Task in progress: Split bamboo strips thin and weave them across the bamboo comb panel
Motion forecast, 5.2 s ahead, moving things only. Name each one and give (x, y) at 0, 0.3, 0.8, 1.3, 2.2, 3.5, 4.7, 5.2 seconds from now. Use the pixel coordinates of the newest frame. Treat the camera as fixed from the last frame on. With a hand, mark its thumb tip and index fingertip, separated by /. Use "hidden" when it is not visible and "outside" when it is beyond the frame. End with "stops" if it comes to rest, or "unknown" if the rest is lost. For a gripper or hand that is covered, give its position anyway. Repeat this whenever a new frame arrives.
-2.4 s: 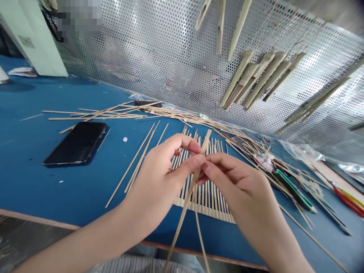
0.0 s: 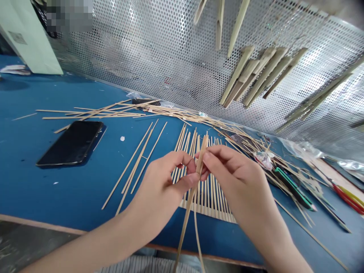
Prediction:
wide flat bamboo strip: (192, 191) (192, 193) (195, 194) (197, 191) (197, 186) (191, 189) (186, 189) (207, 169)
thin bamboo strip: (195, 205) (194, 204) (196, 208) (200, 207) (203, 201) (195, 205) (197, 200) (228, 148)
left hand: (197, 172)/(193, 181) (198, 173)/(197, 181) (202, 175)/(199, 182) (207, 171)/(203, 175) (201, 169)/(200, 169) (196, 170)/(192, 177) (183, 174)/(189, 185) (224, 125)/(224, 134)
right hand: (204, 155)/(197, 165) (202, 161)/(197, 165) (208, 163)/(203, 175) (206, 164)/(201, 169) (205, 171)/(200, 179) (198, 177)/(193, 187) (199, 164)/(197, 174) (211, 140)/(210, 145)

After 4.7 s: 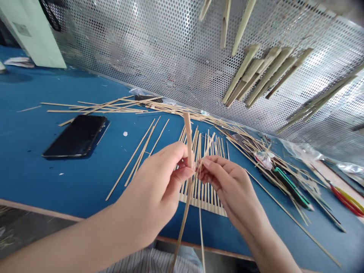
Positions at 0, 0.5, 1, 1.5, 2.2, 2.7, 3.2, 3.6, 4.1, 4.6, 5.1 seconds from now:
wide flat bamboo strip: (189, 182) (210, 156) hidden hidden (139, 149) stops
thin bamboo strip: (200, 193) (230, 145) outside (316, 53) (218, 119) (207, 166) (201, 170) (205, 162) (207, 131) (178, 116) (194, 144)
thin split bamboo sliver: hidden hidden hidden hidden hidden hidden hidden hidden (249, 204) (232, 197) (186, 188)
left hand: (187, 167)/(192, 177) (228, 121)/(228, 130) outside unknown
right hand: (202, 159)/(200, 169) (213, 137)/(213, 141) (247, 74)/(237, 76) (244, 87)/(235, 90) (222, 106)/(218, 115) (210, 130)/(208, 136) (204, 143)/(193, 158) (201, 154)/(190, 169) (218, 158)/(217, 176) (218, 160)/(206, 178) (208, 139)/(200, 143)

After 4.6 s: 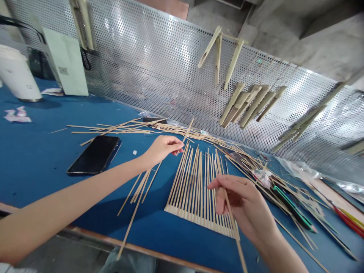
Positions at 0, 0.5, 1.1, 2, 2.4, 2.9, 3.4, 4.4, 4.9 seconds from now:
wide flat bamboo strip: (147, 174) (147, 174) (147, 174) (147, 174) (147, 174) (147, 174) (147, 174) (138, 151) (124, 152)
thin bamboo strip: (184, 139) (198, 162) (204, 175) (198, 161) (207, 174) (171, 171) (165, 162) (152, 170) (152, 170)
thin split bamboo sliver: (229, 205) (193, 200) (195, 193) hidden hidden hidden hidden hidden hidden
left hand: (185, 145)/(185, 149) (196, 172)/(195, 176) (206, 180)/(204, 188) (195, 170)/(192, 177) (203, 193)/(199, 203) (166, 218)/(167, 223) unknown
right hand: (217, 176)/(209, 190) (209, 159)/(203, 162) (208, 158)/(204, 160) (237, 145)/(231, 148) (209, 163)/(207, 165) (183, 143)/(182, 144) (173, 139)/(175, 139) (159, 147)/(160, 150) (157, 152)/(154, 166)

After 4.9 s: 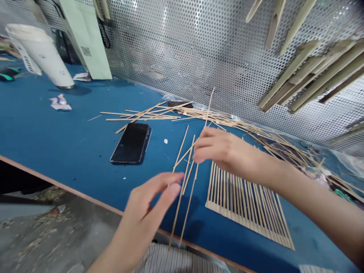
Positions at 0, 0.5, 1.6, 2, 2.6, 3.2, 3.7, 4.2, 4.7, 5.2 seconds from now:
wide flat bamboo strip: (198, 163) (205, 188) (194, 160) (198, 151) (223, 171) (229, 182) (227, 175) (229, 177) (218, 192) (227, 199)
left hand: (178, 187)/(183, 178) (208, 210)/(213, 217) (200, 172)/(203, 174) (207, 160)/(210, 162) (220, 172)/(224, 175) (226, 182)/(240, 196) (223, 191)/(232, 210) (218, 199)/(227, 223) (213, 204)/(223, 230) (225, 194)/(228, 220)
right hand: (205, 148)/(202, 164) (217, 167)/(217, 156) (214, 222)/(212, 228) (218, 206)/(215, 213) (224, 188)/(225, 190) (227, 183)/(228, 178) (223, 188)/(229, 191) (224, 195)/(228, 199) (212, 203)/(221, 201) (221, 188)/(222, 195)

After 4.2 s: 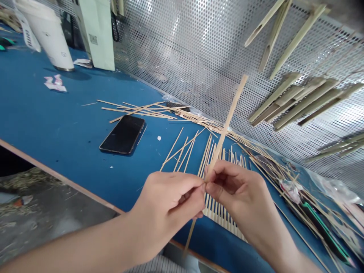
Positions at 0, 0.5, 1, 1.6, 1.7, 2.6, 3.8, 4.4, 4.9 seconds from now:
wide flat bamboo strip: (212, 168) (201, 181) (206, 183) (204, 178) (204, 175) (202, 171) (276, 205) (265, 190) (259, 191)
thin bamboo strip: (183, 146) (183, 146) (183, 146) (183, 146) (183, 146) (183, 146) (183, 146) (199, 132) (194, 129)
left hand: (200, 188)/(205, 210) (195, 193)/(200, 214) (207, 183)/(206, 205) (204, 179)/(211, 203) (202, 181)/(207, 206) (199, 177)/(194, 203) unknown
right hand: (206, 185)/(209, 188) (194, 191)/(202, 190) (204, 175)/(203, 182) (204, 181)/(207, 174) (206, 178)/(206, 178) (203, 172)/(204, 176) (265, 185)/(267, 179) (279, 171)/(268, 167) (269, 170)/(256, 168)

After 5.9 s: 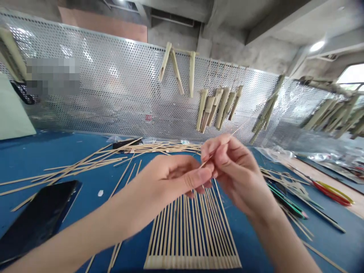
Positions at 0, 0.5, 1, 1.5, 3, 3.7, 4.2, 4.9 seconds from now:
wide flat bamboo strip: (209, 159) (191, 158) (203, 162) (205, 159) (161, 170) (168, 177) (181, 182) (183, 183)
left hand: (206, 171)/(211, 182) (201, 170)/(198, 182) (208, 177)/(201, 194) (207, 175)/(205, 193) (167, 132)/(168, 140) (180, 147)/(180, 154) (188, 155)/(190, 159) (194, 158)/(193, 163)
right hand: (216, 144)/(215, 154) (198, 150)/(193, 157) (207, 156)/(195, 161) (207, 158)/(195, 164) (224, 152)/(222, 151) (168, 176)/(172, 174) (179, 177)/(184, 180) (182, 176)/(184, 179)

